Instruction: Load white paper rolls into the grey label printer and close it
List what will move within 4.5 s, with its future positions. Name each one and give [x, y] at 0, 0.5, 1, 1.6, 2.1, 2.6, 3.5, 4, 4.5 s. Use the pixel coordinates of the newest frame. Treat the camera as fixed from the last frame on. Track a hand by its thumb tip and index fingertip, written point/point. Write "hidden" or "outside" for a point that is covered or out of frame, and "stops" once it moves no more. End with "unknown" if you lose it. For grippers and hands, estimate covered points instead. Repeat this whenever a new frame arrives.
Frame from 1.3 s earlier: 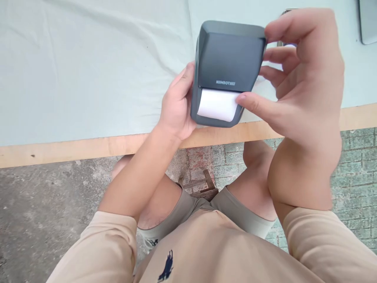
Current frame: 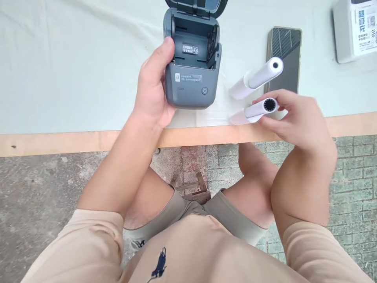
grey label printer: [192, 60] [204, 66] [223, 77] [223, 84] [231, 94] [229, 92] [221, 88] [224, 97] [192, 73]
white paper roll with narrow core: [263, 75] [263, 73] [244, 91] [223, 91] [224, 120] [224, 118] [220, 86] [230, 107] [286, 53]
left hand: [166, 31]/[199, 37] [182, 46]/[199, 52] [212, 67]/[218, 74] [220, 88]/[219, 78] [216, 68]/[227, 88] [215, 75]/[228, 85] [192, 68]/[214, 77] [224, 90]/[227, 80] [173, 48]/[192, 54]
right hand: [266, 119]/[265, 102] [262, 85]/[267, 56] [247, 107]/[255, 76] [232, 101]/[238, 92] [270, 69]/[268, 32] [236, 90]/[237, 54] unknown

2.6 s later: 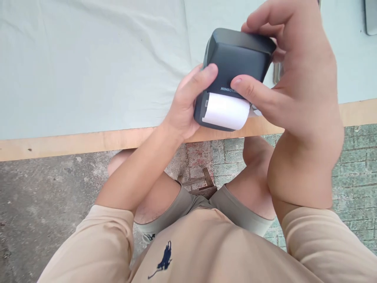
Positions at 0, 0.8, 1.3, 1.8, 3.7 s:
grey label printer: [232, 80] [224, 77] [227, 87] [191, 62] hidden
white paper roll with wide notched black core: [267, 99] [267, 99] [267, 99] [267, 99] [226, 88]
white paper roll with narrow core: [227, 110] [222, 74] [234, 98] [301, 29] [266, 79]
left hand: [215, 62]/[231, 72] [190, 57]/[215, 64] [227, 79]/[230, 67] [167, 34]/[190, 40] unknown

